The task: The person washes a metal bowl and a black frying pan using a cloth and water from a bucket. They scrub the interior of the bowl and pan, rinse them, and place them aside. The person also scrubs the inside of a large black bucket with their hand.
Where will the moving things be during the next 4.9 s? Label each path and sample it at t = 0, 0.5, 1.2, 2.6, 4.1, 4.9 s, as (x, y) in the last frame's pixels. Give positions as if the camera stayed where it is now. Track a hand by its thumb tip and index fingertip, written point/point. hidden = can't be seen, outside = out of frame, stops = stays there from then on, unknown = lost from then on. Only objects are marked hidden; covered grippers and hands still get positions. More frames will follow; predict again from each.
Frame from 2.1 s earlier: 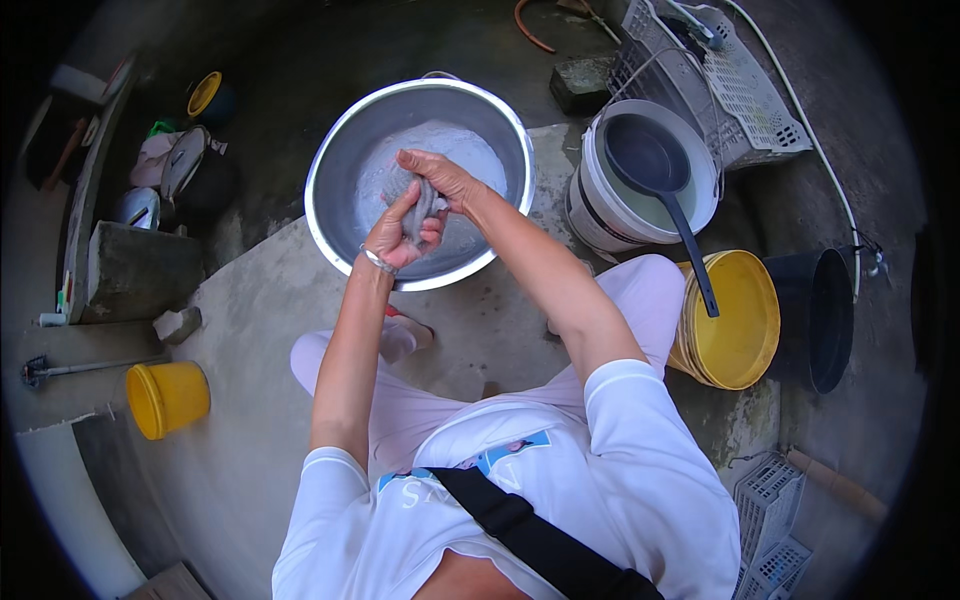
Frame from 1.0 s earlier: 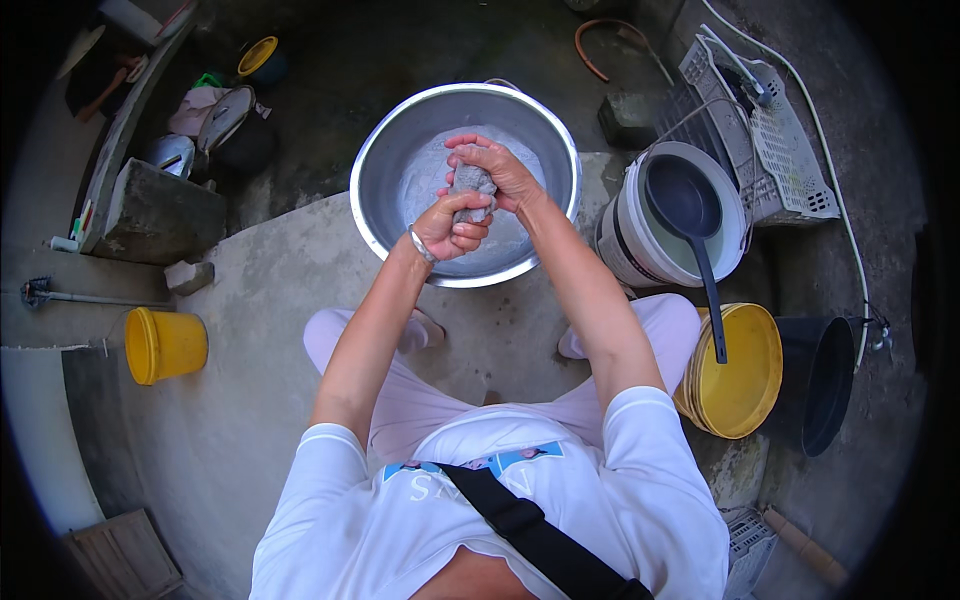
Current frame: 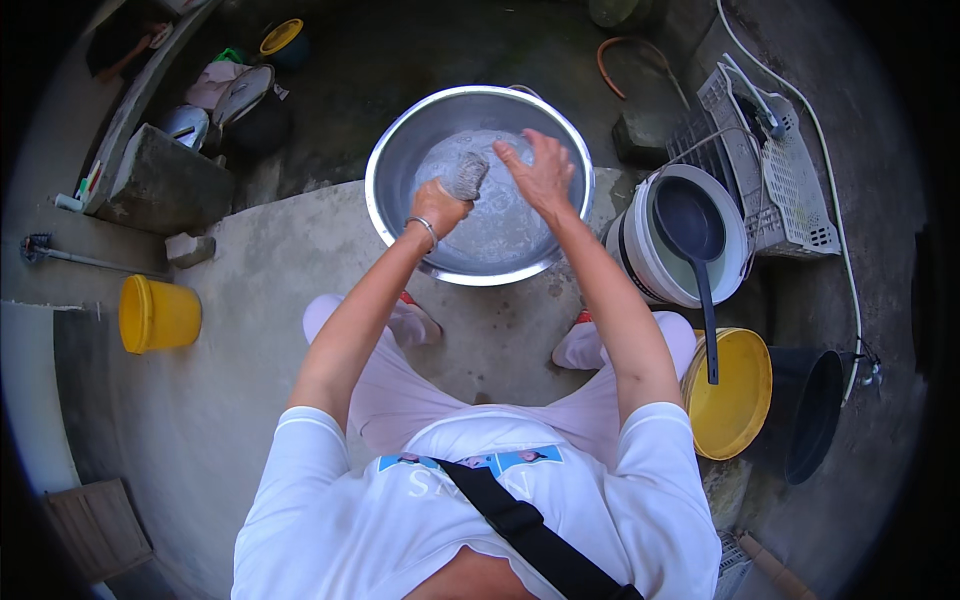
grey cloth: (463, 175) (373, 169) (359, 149) (427, 179) (470, 220) (470, 220)
large metal bowl: (478, 184) (484, 182) (532, 70) (596, 8) (476, 173) (475, 179)
black long-handled pan: (689, 219) (689, 219) (689, 219) (689, 219) (690, 231) (680, 239)
left hand: (473, 201)/(457, 199) (396, 194)/(391, 193) (393, 152)/(394, 157) (446, 191)/(439, 183) (410, 223)/(412, 226) (410, 229)/(416, 232)
right hand: (504, 151)/(529, 136) (570, 209)/(569, 206) (631, 70)/(632, 67) (668, 43)/(682, 48) (695, 286)/(698, 295) (682, 279)/(680, 285)

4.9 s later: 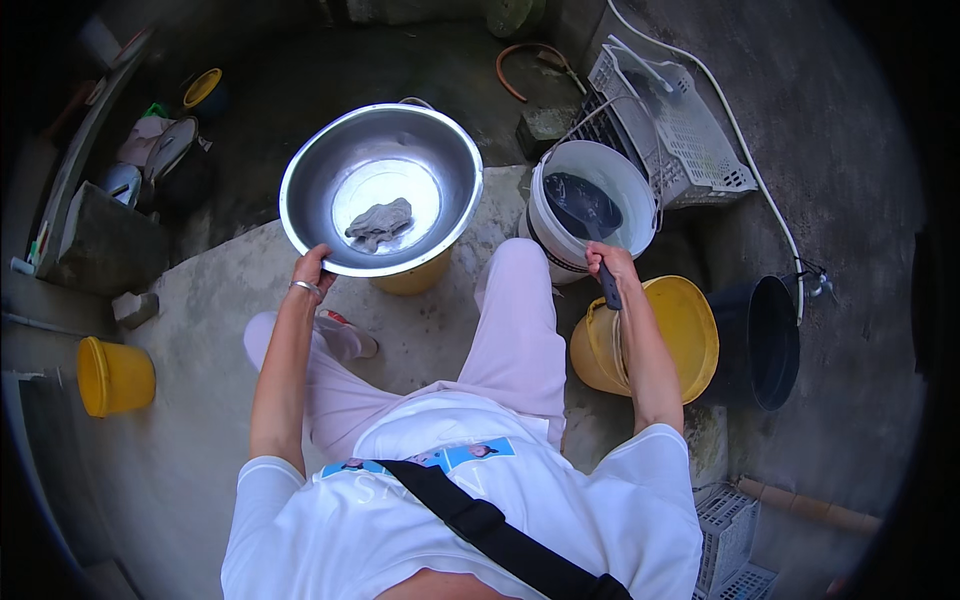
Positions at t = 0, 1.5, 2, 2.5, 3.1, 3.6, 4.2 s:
black long-handled pan: (582, 207) (383, 159) (374, 143) (326, 134) (333, 114) (304, 100) (264, 104)
left hand: (328, 245)/(333, 247) (374, 182)/(390, 181) (357, 173)/(363, 171) (296, 161)/(288, 143) (293, 131)/(280, 90) (269, 122)/(261, 103) (262, 109)/(298, 90)
right hand: (590, 243)/(590, 248) (500, 232)/(495, 233) (432, 236)/(433, 244) (402, 159)/(389, 169) (371, 162)/(367, 161) (353, 134)/(334, 155) (354, 141)/(350, 141)

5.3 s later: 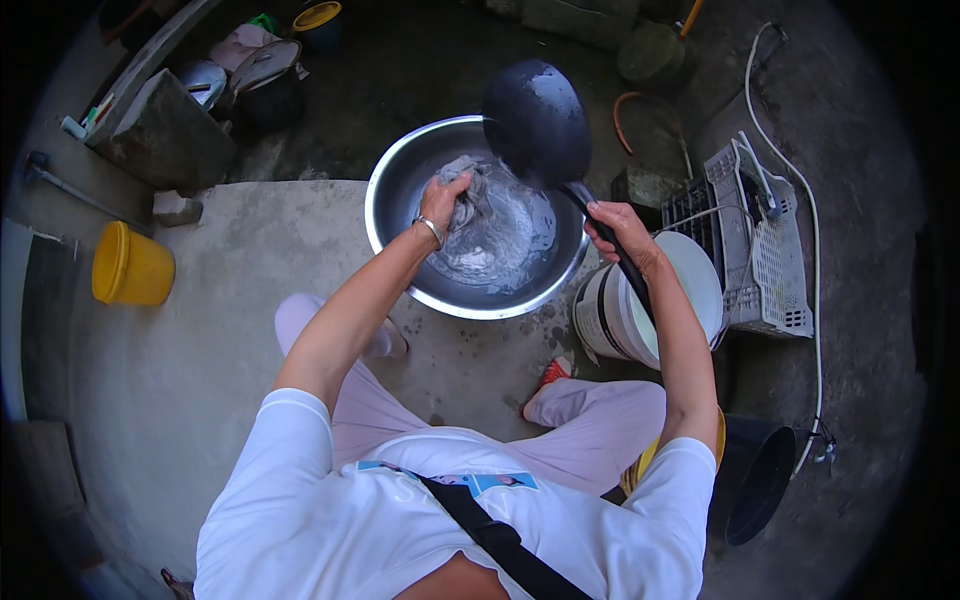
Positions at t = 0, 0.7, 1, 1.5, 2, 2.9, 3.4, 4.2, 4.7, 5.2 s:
grey cloth: (462, 186) (477, 135) (489, 133) (461, 180) (451, 162) (459, 210) (454, 212) (444, 214) stops
black long-handled pan: (535, 123) (506, 171) (506, 176) (507, 118) (503, 174) (690, 203) (687, 300) (686, 253) (571, 191) (522, 145)
left hand: (470, 178)/(465, 174) (515, 149)/(501, 118) (524, 135)/(501, 108) (493, 167)/(462, 155) (448, 123)/(470, 136) (478, 223)/(474, 202) (476, 249)/(475, 231) (507, 223)/(517, 228) (476, 192)/(502, 208) (468, 142)/(491, 147)
right hand: (591, 204)/(597, 229) (539, 250)/(529, 232) (533, 254)/(522, 242) (529, 216)/(523, 191) (546, 281)/(539, 249) (686, 312)/(689, 303) (696, 336)/(696, 341) (693, 356)/(697, 357) (626, 296)/(634, 292) (551, 255)/(559, 257)

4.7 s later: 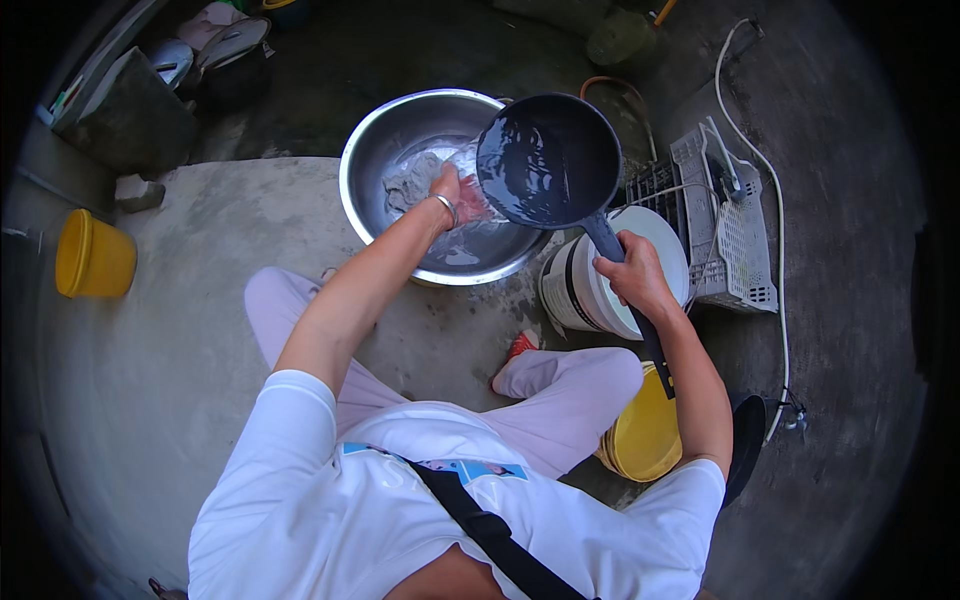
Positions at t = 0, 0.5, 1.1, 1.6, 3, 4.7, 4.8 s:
black long-handled pan: (549, 160) (501, 116) (443, 83) (445, 54) outside (736, 261) (736, 261)
left hand: (449, 163)/(475, 180) (449, 110)/(469, 118) (367, 95)/(424, 78) (419, 74)/(424, 76) (440, 66)/(444, 71) (487, 208)/(484, 184) (489, 214)/(490, 187)
right hand: (602, 261)/(610, 258) (529, 221)/(537, 223) (448, 185)/(455, 188) (447, 155)/(455, 160) (449, 138)/(454, 137) (741, 421)/(736, 430) (729, 440)/(723, 449)

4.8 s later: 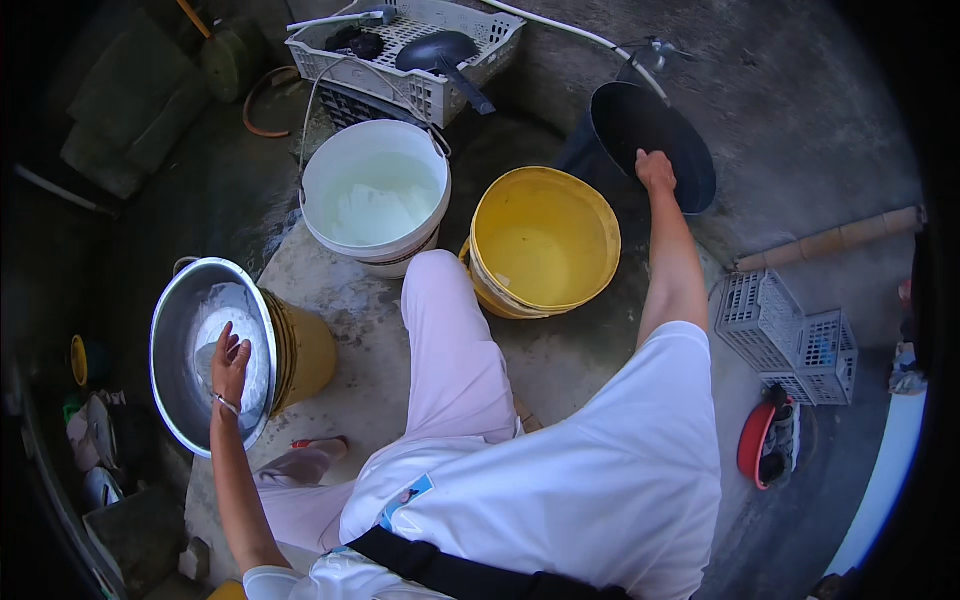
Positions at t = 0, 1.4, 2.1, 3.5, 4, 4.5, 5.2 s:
large black bucket: (646, 150) (664, 162) (657, 158) (634, 394) stops
red plastic scoop: hidden (626, 184) hidden (603, 380) (593, 379) (611, 373) (706, 389)
left hand: (249, 339)/(234, 321) (356, 274)/(352, 244) (326, 291)/(323, 264) (306, 309)/(303, 287) stops
right hand: (638, 148)/(647, 157) (644, 192)/(642, 221) (655, 224)/(663, 208) (617, 376)/(611, 382) (540, 402)/(541, 404) (601, 389)/(602, 387) (692, 385)/(685, 368)

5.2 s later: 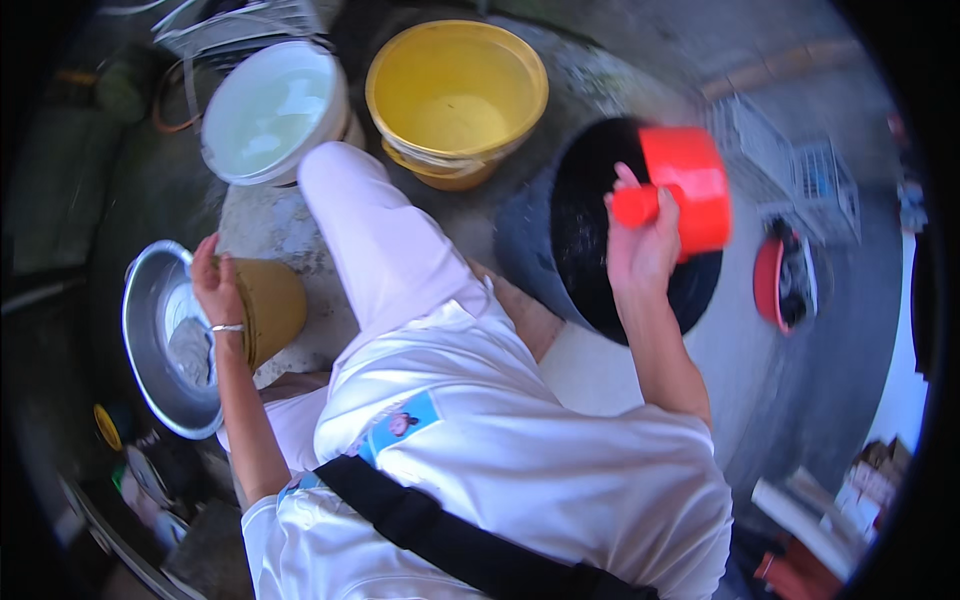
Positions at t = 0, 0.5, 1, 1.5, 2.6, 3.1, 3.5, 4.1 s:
red plastic scoop: (682, 189) outside (408, 0) outside outside outside stops
left hand: (230, 255)/(221, 235) (231, 275)/(221, 257) (222, 283)/(218, 269) (227, 283)/(224, 271) (238, 293)/(234, 279) (236, 290)/(232, 277) (230, 287)/(230, 277) (229, 282)/(229, 269)
right hand: (664, 190)/(649, 174) (472, 77)/(478, 55) (458, 33)/(445, 36) outside outside outside outside (609, 141)/(603, 124)

